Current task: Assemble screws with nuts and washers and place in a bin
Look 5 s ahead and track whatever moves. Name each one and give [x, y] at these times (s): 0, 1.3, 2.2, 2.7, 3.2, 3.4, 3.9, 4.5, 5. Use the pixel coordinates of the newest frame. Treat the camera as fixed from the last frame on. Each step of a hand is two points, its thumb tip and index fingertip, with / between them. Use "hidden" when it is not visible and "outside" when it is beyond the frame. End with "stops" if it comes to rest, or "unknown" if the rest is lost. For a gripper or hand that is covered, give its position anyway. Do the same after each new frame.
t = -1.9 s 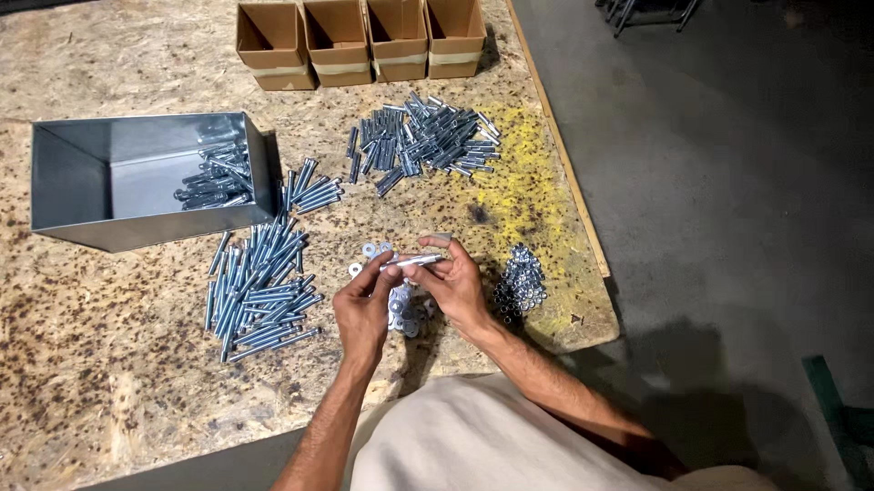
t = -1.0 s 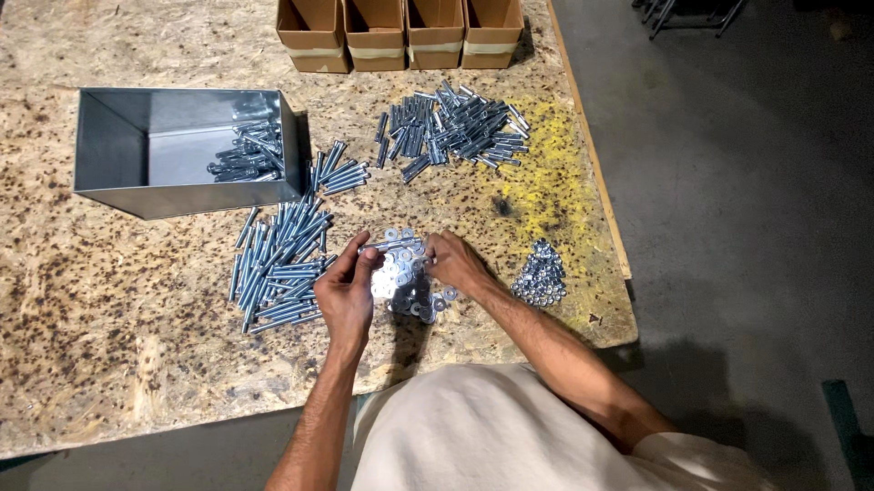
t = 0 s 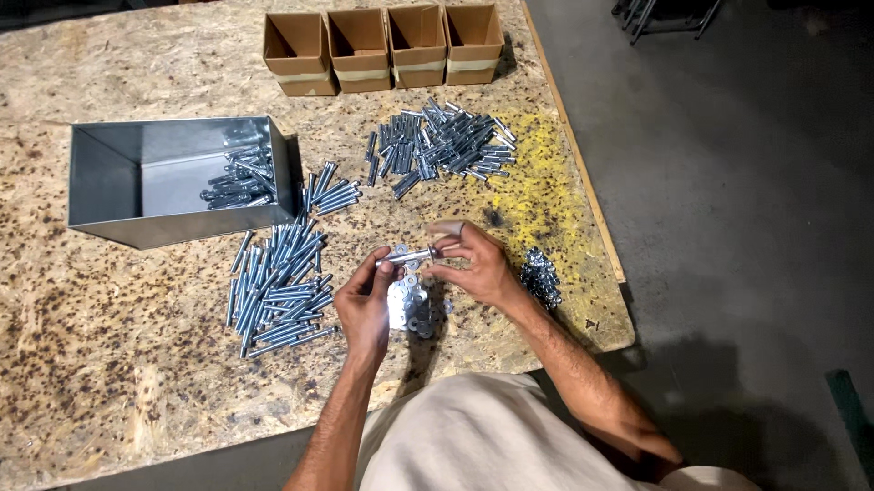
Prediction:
flat steel washer: [433, 252] [415, 253] [433, 246] [437, 245] [444, 248] [440, 249] [442, 247] [446, 250] [440, 241]
right hand: [425, 270]/[431, 225] [519, 255]/[521, 246] [440, 256]/[442, 239] [440, 255]/[444, 231] [447, 253]/[449, 236] [448, 254]/[449, 237] [446, 250]/[447, 238] [452, 254]/[449, 242] [470, 235]/[464, 262]

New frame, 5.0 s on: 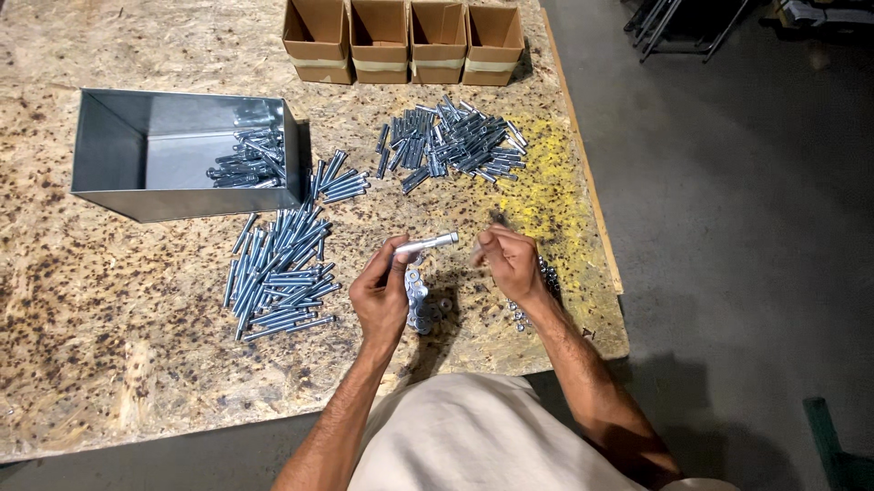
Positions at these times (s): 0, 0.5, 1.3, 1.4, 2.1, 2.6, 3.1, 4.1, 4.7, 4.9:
slotted metal sleeve: hidden hidden hidden hidden hidden [409, 176] [409, 176] [409, 176] [413, 191] [414, 201]
left hand: [403, 253]/[402, 235] [415, 262]/[416, 247] [246, 143]/[251, 139] [254, 146]/[260, 139] [306, 145]/[297, 128] [398, 250]/[403, 250] [350, 226]/[354, 207] [362, 221]/[368, 213] [369, 231]/[365, 223] [356, 222]/[343, 209]
right hand: [481, 235]/[472, 261] [464, 243]/[462, 235] [462, 257]/[465, 237] [455, 259]/[457, 239] [434, 250]/[434, 240] [438, 240]/[440, 237] [436, 239]/[436, 239] [422, 190]/[423, 192] [415, 199]/[419, 198] [415, 212]/[417, 205]

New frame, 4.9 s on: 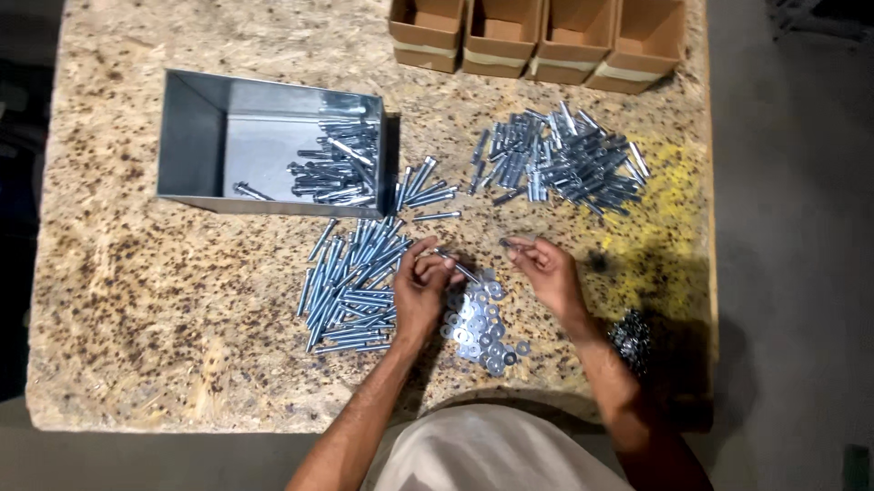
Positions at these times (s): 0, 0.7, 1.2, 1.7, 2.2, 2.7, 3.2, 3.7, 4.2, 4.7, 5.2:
long steel bolt: [457, 266] [473, 267] [473, 266] [504, 275] [463, 259] [472, 261] [482, 260] [484, 264] [472, 264] stops
slotted metal sleeve: [515, 245] [540, 269] [530, 274] [515, 278] [470, 262] [477, 262] [488, 261] [492, 266] [480, 264] stops
left hand: [448, 262]/[433, 241] [461, 264]/[446, 248] [461, 263]/[446, 248] [483, 275]/[478, 256] [444, 263]/[431, 245] [451, 265]/[438, 249] [461, 269]/[449, 253] [462, 270]/[451, 254] [450, 270]/[439, 255] stops
right hand: [513, 255]/[514, 246] [544, 275]/[553, 264] [532, 281]/[542, 251] [507, 282]/[525, 266] [501, 296]/[507, 286] [503, 274]/[508, 266] [504, 274]/[516, 258] [507, 281]/[538, 225] [639, 301]/[644, 299] [623, 298]/[632, 302] [619, 297]/[629, 292]

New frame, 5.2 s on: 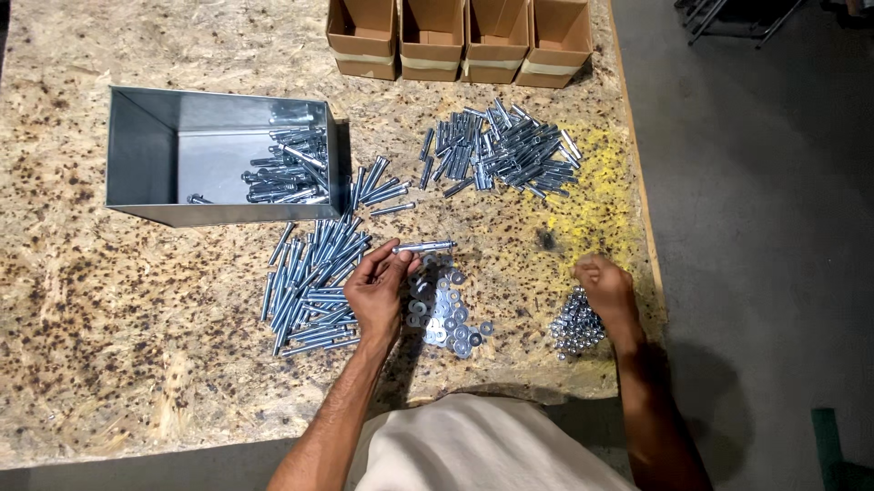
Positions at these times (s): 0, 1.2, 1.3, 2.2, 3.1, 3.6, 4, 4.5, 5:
left hand: [404, 255]/[392, 242] [412, 257]/[400, 242] [414, 256]/[401, 243] [416, 257]/[403, 242] [418, 256]/[406, 241] [250, 124]/[261, 111] [261, 165]/[279, 132] [316, 166]/[328, 133] [372, 273]/[376, 267]
right hand: [568, 270]/[577, 265] [465, 257]/[467, 237] [467, 256]/[469, 236] [472, 249]/[466, 235] [471, 254]/[470, 237] [479, 255]/[480, 244] [496, 253]/[493, 242] [505, 262]/[504, 248] [511, 284]/[507, 273]

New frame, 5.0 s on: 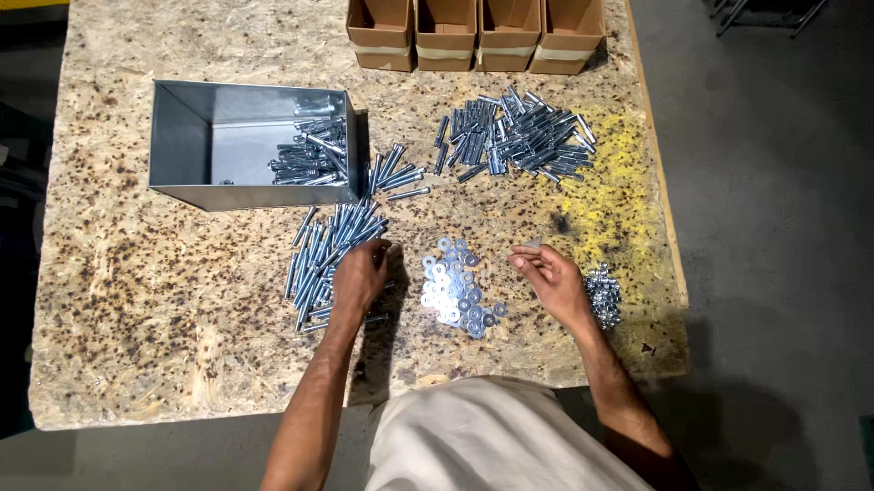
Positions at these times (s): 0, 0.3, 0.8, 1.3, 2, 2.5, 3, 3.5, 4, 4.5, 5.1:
long steel bolt: [408, 194] [408, 194] [408, 194] [408, 194] [408, 194] [410, 186] [412, 179] [430, 249] [422, 270] [441, 265] [472, 271]
slotted metal sleeve: [472, 172] [472, 172] [472, 172] [477, 178] [484, 249] [511, 243] [512, 241] [496, 260] [493, 273] [492, 273] [476, 272]
left hand: [387, 256]/[392, 251] [396, 256]/[400, 252] [441, 220]/[446, 200] [460, 192]/[462, 189] [471, 260]/[472, 247] [408, 201]/[416, 189] [415, 205]/[423, 196] [416, 247]/[408, 235] [406, 272]/[393, 254] [425, 268]/[412, 251] [456, 277]/[445, 258]
right hand: [520, 263]/[517, 252] [512, 271]/[510, 264] [521, 260]/[513, 286] [514, 262]/[506, 255] [500, 257]/[504, 236] [521, 256]/[528, 248] [523, 254]/[529, 246] [511, 270]/[516, 253] [508, 282]/[509, 268] [506, 280]/[505, 266] [490, 279]/[488, 261]

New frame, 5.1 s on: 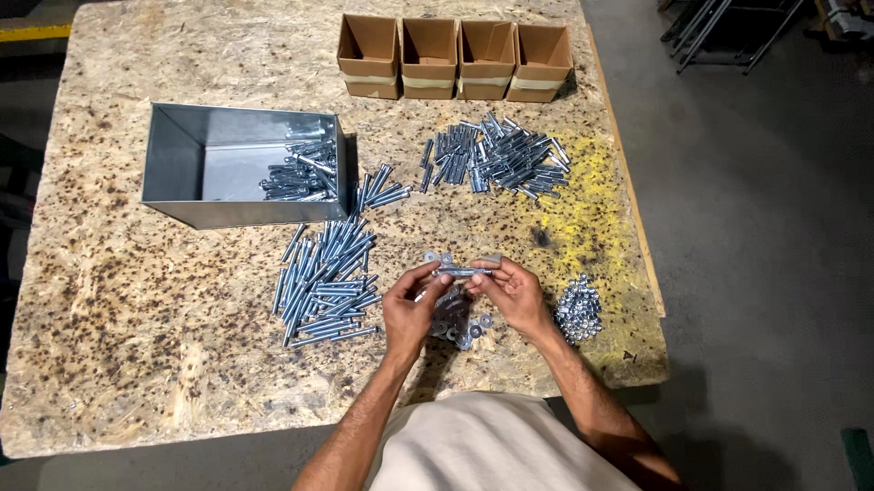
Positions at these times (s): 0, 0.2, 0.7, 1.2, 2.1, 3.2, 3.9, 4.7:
long steel bolt: [460, 271] [441, 267] [436, 269] [445, 264] [446, 265] [447, 262] [456, 267] [462, 267]
slotted metal sleeve: [464, 271] [448, 267] [441, 269] [451, 264] [451, 264] [453, 261] [461, 265] [467, 266]
left hand: [445, 279]/[434, 261] [424, 276]/[415, 260] [419, 278]/[408, 262] [429, 273]/[416, 258] [430, 275]/[419, 260] [430, 272]/[419, 257] [437, 274]/[427, 258] [441, 273]/[433, 258]
right hand: [477, 280]/[475, 264] [481, 280]/[473, 265] [462, 280]/[467, 268] [475, 270]/[478, 261] [575, 283]/[580, 274] [563, 264]/[564, 251] [488, 274]/[488, 254] [510, 255]/[499, 279]

